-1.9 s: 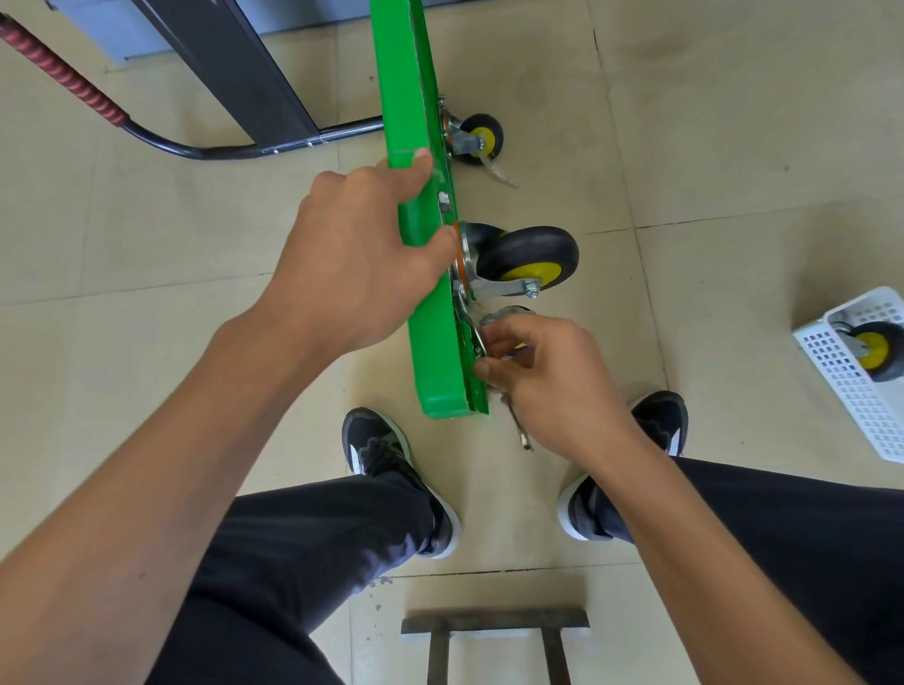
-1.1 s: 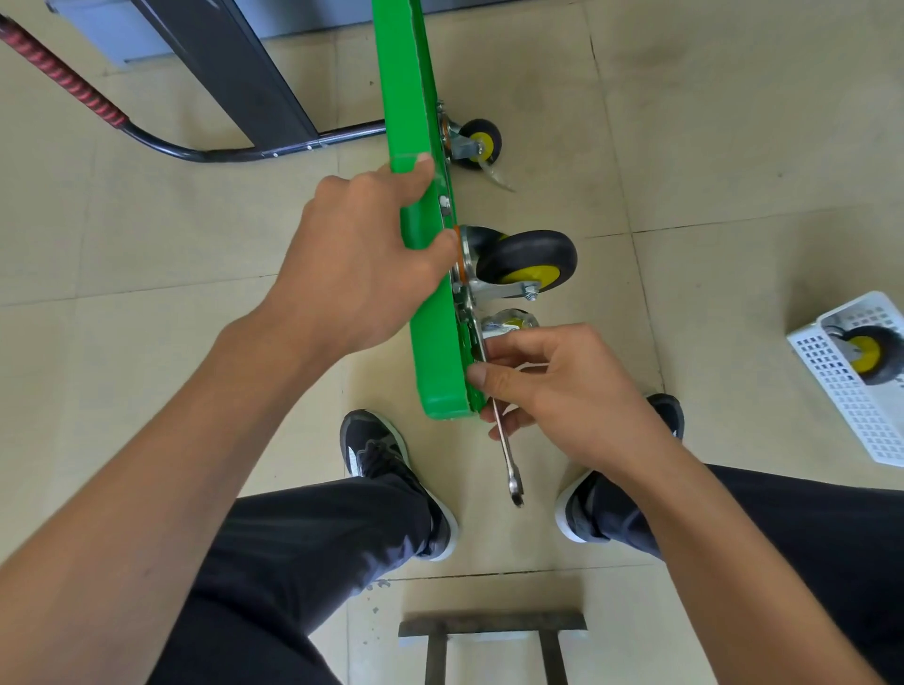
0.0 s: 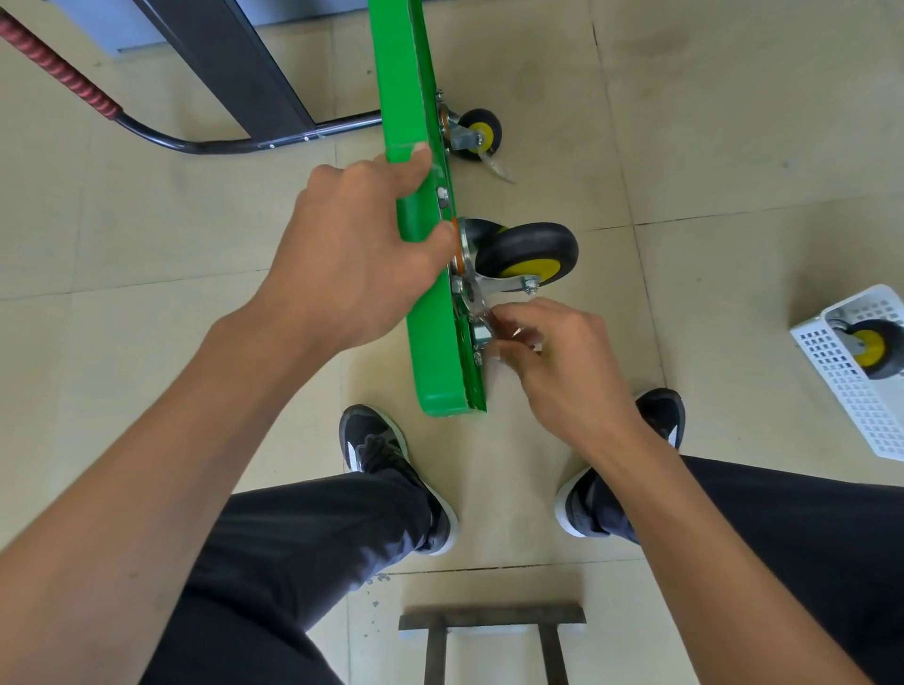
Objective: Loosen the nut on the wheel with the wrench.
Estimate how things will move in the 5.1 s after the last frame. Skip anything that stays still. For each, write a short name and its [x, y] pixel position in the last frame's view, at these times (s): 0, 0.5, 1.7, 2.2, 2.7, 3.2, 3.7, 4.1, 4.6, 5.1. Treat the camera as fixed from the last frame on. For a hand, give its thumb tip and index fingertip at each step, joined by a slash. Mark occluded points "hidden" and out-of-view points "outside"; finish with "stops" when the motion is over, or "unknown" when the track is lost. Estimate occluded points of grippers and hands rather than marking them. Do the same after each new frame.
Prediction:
silver combination wrench: [506, 339] [494, 395] [513, 381] [479, 390] [508, 338] [495, 380] [498, 396] [512, 402] [492, 392] [484, 382]
right hand: [493, 350]/[491, 339] [479, 372]/[469, 361] [495, 369]/[488, 352] [463, 351]/[450, 356] [499, 352]/[497, 341] [474, 359]/[469, 345] [482, 372]/[475, 367] [493, 379]/[491, 366] [478, 374]/[475, 363] [473, 361]/[465, 347]

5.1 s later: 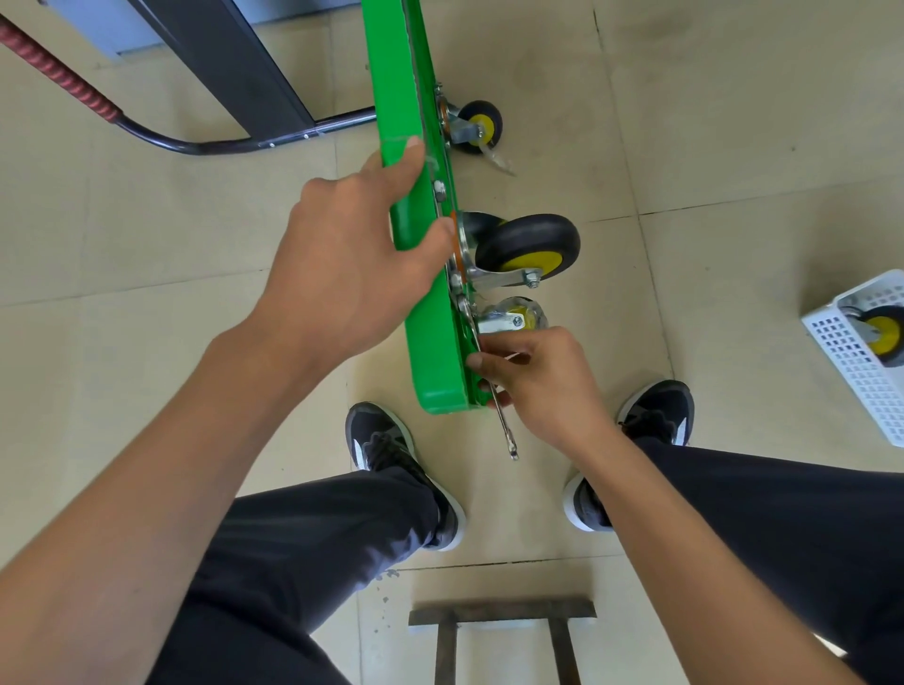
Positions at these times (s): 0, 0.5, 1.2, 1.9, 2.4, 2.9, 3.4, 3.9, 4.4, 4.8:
silver combination wrench: [487, 377] [485, 377] [494, 328] [498, 379] [495, 361] [511, 376] [497, 382] [493, 344] [516, 373] [502, 386]
right hand: [476, 357]/[468, 343] [471, 360]/[469, 355] [490, 335]/[476, 323] [483, 352]/[470, 367] [482, 347]/[479, 349] [503, 357]/[498, 368] [477, 348]/[478, 370] [489, 340]/[484, 343] [502, 350]/[496, 360] [477, 348]/[478, 377]

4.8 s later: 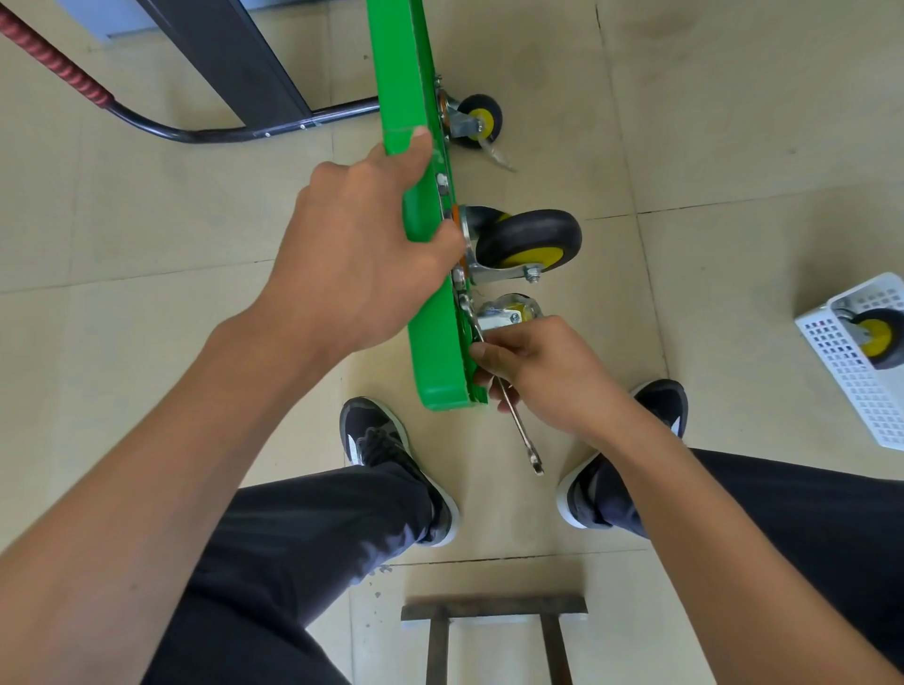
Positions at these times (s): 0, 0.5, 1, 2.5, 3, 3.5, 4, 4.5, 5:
silver combination wrench: [500, 383] [495, 365] [508, 360] [495, 332] [506, 380] [487, 382] [497, 351] [521, 362] [498, 381]
right hand: [476, 345]/[476, 373] [475, 343]/[474, 351] [491, 344]/[493, 352] [483, 332]/[477, 333] [488, 350]/[486, 369] [467, 341]/[463, 361] [476, 335]/[468, 327] [500, 341]/[500, 351] [470, 339]/[472, 365]

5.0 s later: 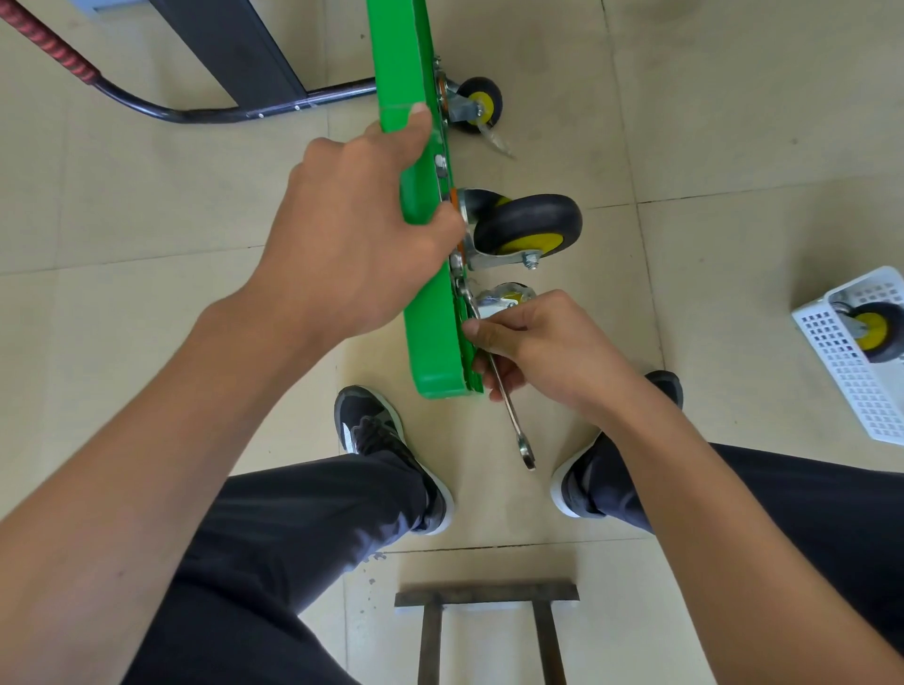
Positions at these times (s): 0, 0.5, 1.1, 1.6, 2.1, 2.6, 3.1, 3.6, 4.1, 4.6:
silver combination wrench: [494, 370] [486, 365] [505, 329] [498, 373] [487, 369] [496, 312] [502, 372] [485, 369] [495, 312] [512, 376]
right hand: [467, 326]/[468, 353] [462, 325]/[460, 346] [492, 326]/[499, 337] [473, 329]/[470, 349] [460, 324]/[461, 347] [484, 315]/[485, 311] [476, 329]/[475, 349] [454, 317]/[453, 349] [489, 317]/[481, 315] [487, 337]/[482, 353]

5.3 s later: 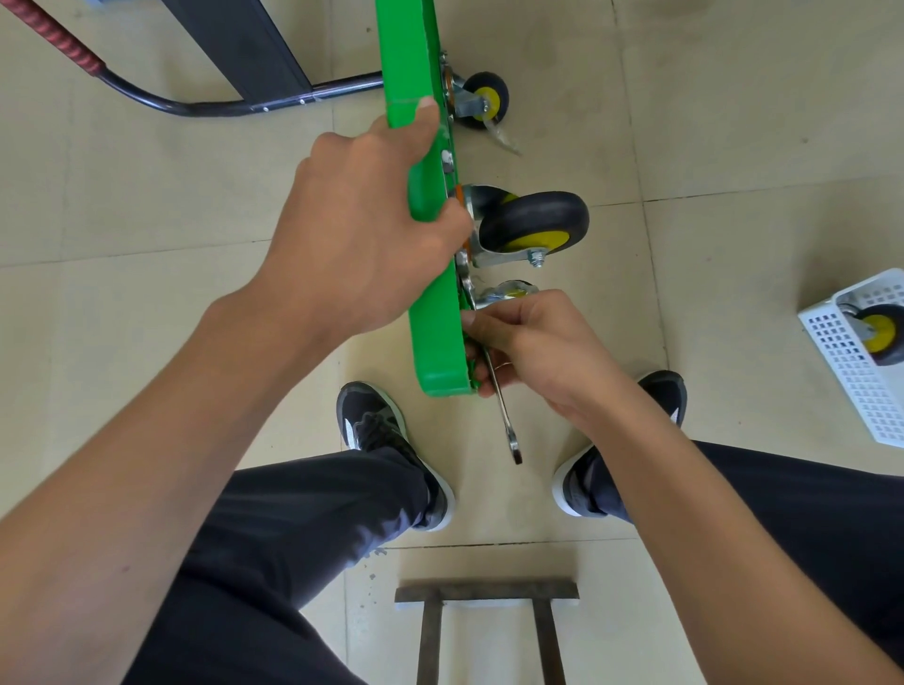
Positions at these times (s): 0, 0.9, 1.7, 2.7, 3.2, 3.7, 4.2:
silver combination wrench: [492, 367] [510, 366] [496, 364] [489, 374] [489, 366] [511, 347] [504, 375]
right hand: [464, 321]/[462, 346] [490, 332]/[478, 340] [465, 318]/[464, 347] [464, 320]/[458, 344] [468, 323]/[462, 335] [494, 329]/[489, 327] [478, 329]/[471, 349]

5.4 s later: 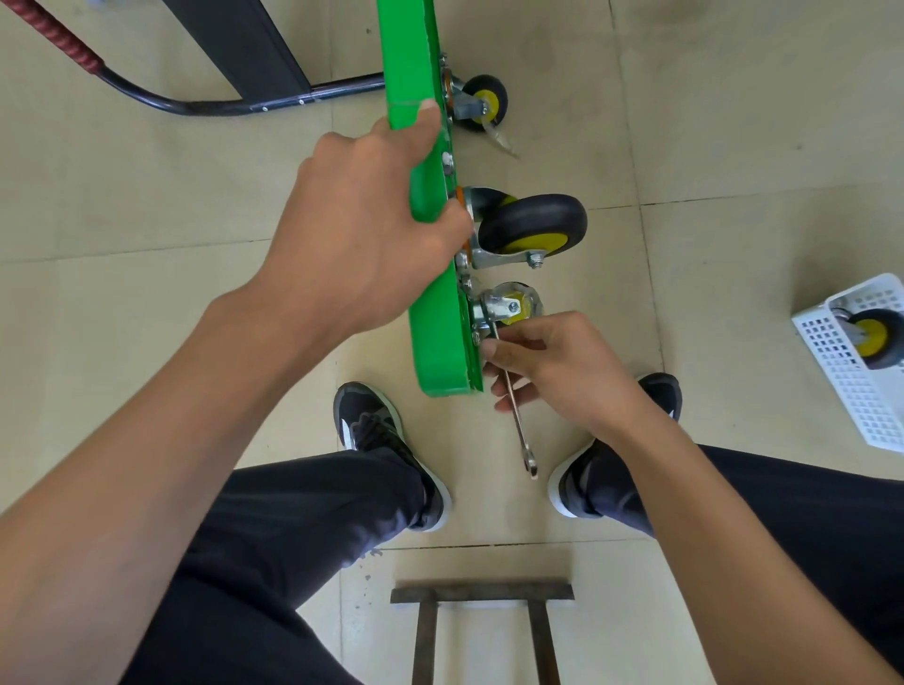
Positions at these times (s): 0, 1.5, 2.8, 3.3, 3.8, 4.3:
silver combination wrench: [508, 383] [492, 368] [493, 367] [503, 347] [518, 349] [503, 375]
right hand: [487, 348]/[486, 359] [472, 321]/[465, 334] [473, 327]/[463, 326] [483, 322]/[479, 303] [501, 329]/[493, 318] [480, 334]/[472, 348]

